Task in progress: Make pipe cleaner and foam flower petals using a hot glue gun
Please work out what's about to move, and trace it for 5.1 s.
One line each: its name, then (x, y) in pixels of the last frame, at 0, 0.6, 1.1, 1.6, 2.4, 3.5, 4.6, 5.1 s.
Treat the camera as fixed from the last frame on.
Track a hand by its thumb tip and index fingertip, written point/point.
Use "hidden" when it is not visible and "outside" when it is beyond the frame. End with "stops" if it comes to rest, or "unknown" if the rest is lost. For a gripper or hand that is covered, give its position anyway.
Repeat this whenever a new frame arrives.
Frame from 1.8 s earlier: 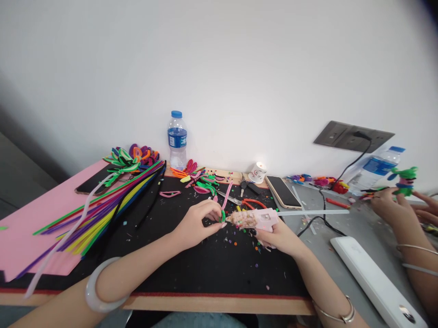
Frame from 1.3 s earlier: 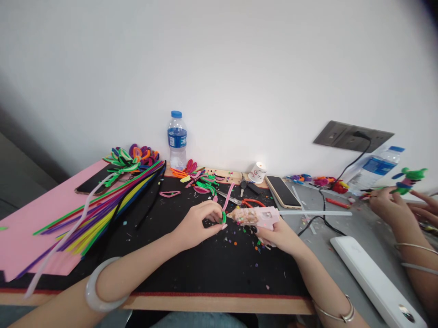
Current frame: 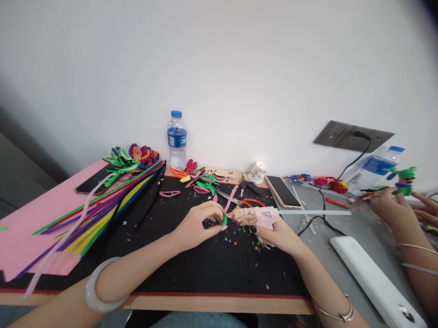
pink hot glue gun: (257, 216) (258, 216) (258, 215) (260, 214) (263, 212) (272, 196) (320, 221) (320, 221)
right hand: (252, 231)/(248, 220) (253, 229)/(249, 222) (252, 229)/(248, 218) (253, 226)/(248, 217) (254, 221)/(249, 213) (272, 206)/(273, 201) (292, 198)/(287, 193) (237, 198)/(234, 200)

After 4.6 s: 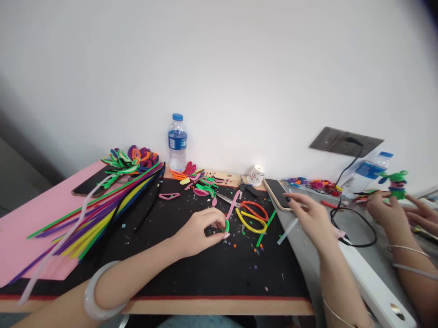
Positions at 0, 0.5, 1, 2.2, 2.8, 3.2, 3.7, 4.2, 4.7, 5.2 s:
green and pink pipe cleaner petal: (227, 221) (227, 221) (225, 220) (221, 215) stops
left hand: (226, 234)/(225, 232) (225, 233)/(224, 231) (222, 229)/(223, 228) (219, 220)/(219, 220) (218, 219)/(218, 218) (217, 219)/(219, 217) (219, 222)/(219, 218) (220, 223)/(218, 213) (221, 222)/(219, 209) (220, 224)/(220, 210)
right hand: (291, 201)/(285, 196) (239, 201)/(235, 202) (239, 209)/(237, 211) (233, 218)/(233, 221) (230, 219)/(230, 223) (229, 220)/(229, 223) (230, 219)/(230, 222) (231, 218)/(231, 221) (230, 218)/(229, 222) (229, 219)/(228, 223)

